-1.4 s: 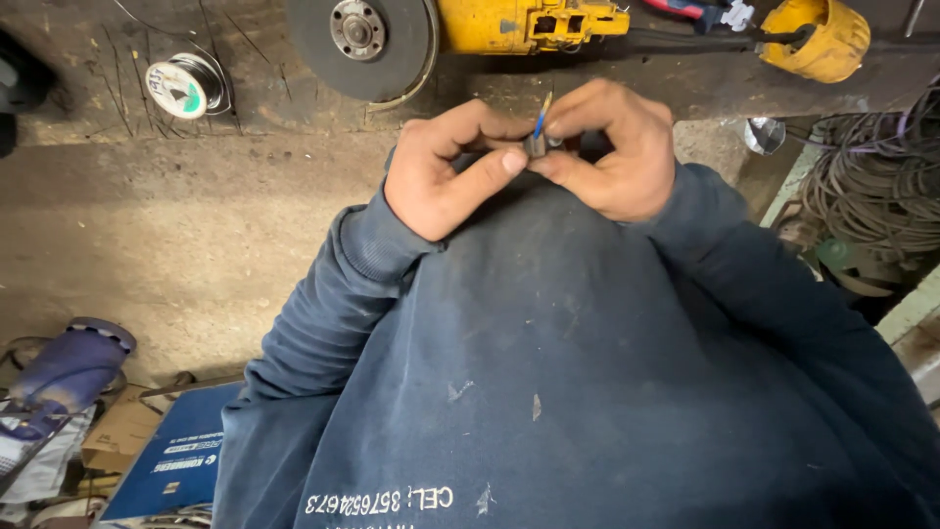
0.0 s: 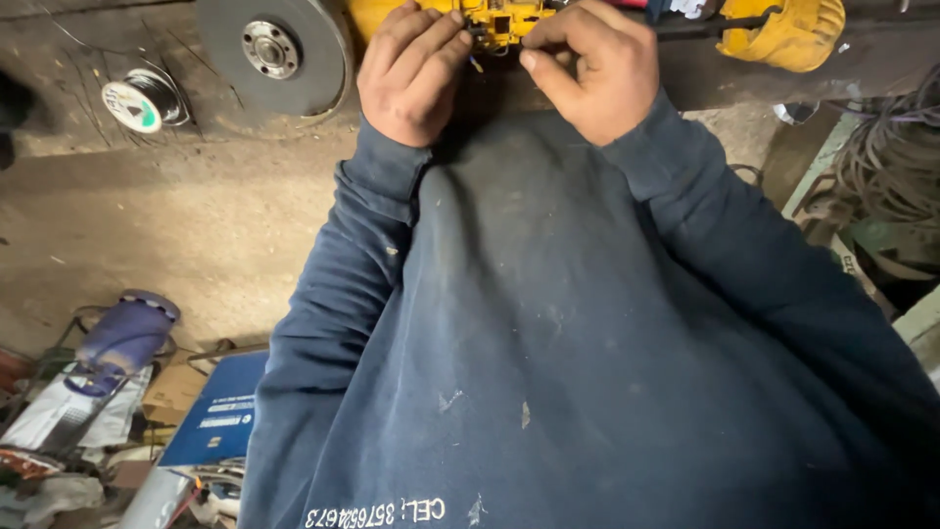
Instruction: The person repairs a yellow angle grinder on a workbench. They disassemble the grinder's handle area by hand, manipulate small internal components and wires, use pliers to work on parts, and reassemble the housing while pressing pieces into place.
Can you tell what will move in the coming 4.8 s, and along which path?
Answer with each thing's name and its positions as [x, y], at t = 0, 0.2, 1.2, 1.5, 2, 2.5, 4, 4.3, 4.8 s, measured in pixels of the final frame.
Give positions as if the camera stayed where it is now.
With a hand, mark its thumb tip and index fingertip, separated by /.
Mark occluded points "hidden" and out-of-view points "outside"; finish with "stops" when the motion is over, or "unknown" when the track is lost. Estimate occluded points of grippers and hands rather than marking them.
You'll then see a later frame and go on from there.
small brush holder with blue wire: [476, 44] [465, 39] [477, 27] [473, 19] [479, 20] [479, 21] [478, 15] [474, 22] [471, 23]
yellow angle grinder: [385, 18] [378, 9] outside outside outside outside outside outside outside
left hand: [458, 52]/[463, 28] [455, 45]/[456, 26] [456, 44]/[467, 23] [454, 35]/[463, 16] [452, 34]/[465, 13] [453, 38]/[458, 24] [465, 51]/[464, 22] [455, 43]/[456, 23] [455, 32]/[448, 14]
right hand: [537, 53]/[542, 47] [536, 45]/[541, 37] [529, 45]/[527, 33] [519, 69]/[494, 36] [520, 69]/[496, 18] [521, 68]/[492, 19] [514, 82]/[491, 11] [516, 83]/[490, 21] [516, 75]/outside

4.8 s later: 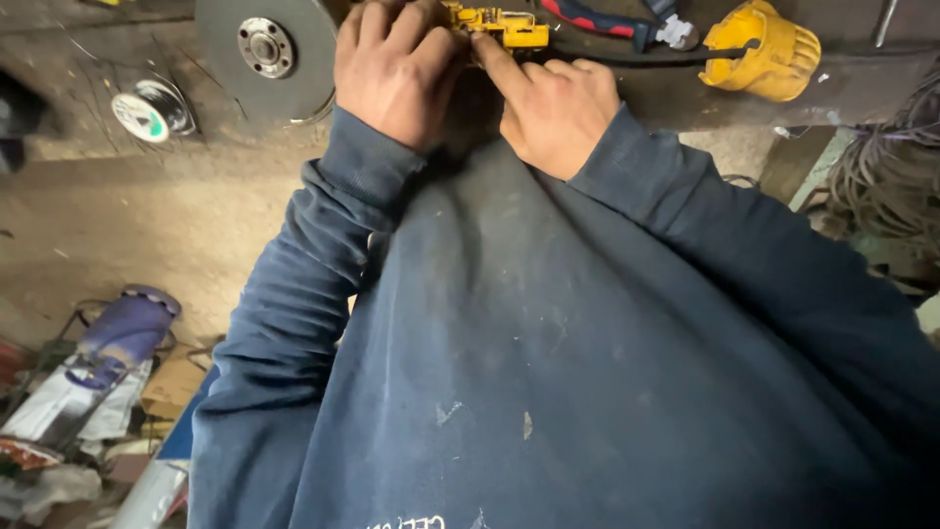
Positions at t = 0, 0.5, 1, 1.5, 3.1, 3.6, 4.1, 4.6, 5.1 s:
small brush holder with blue wire: [467, 54] [464, 54] [459, 64] [461, 42] [482, 8] [482, 8] [482, 8] hidden hidden
yellow angle grinder: [382, 18] [377, 28] [382, 43] [382, 35] outside outside outside outside outside
left hand: [452, 62]/[444, 46] [439, 62]/[445, 35] [441, 79]/[452, 47] [439, 80]/[449, 40] [451, 58]/[456, 5] [450, 49]/outside [445, 49]/outside [455, 53]/outside [455, 53]/outside
right hand: [511, 104]/[481, 32] [494, 97]/[485, 58] [484, 102]/[472, 62] [485, 94]/[470, 52] unknown

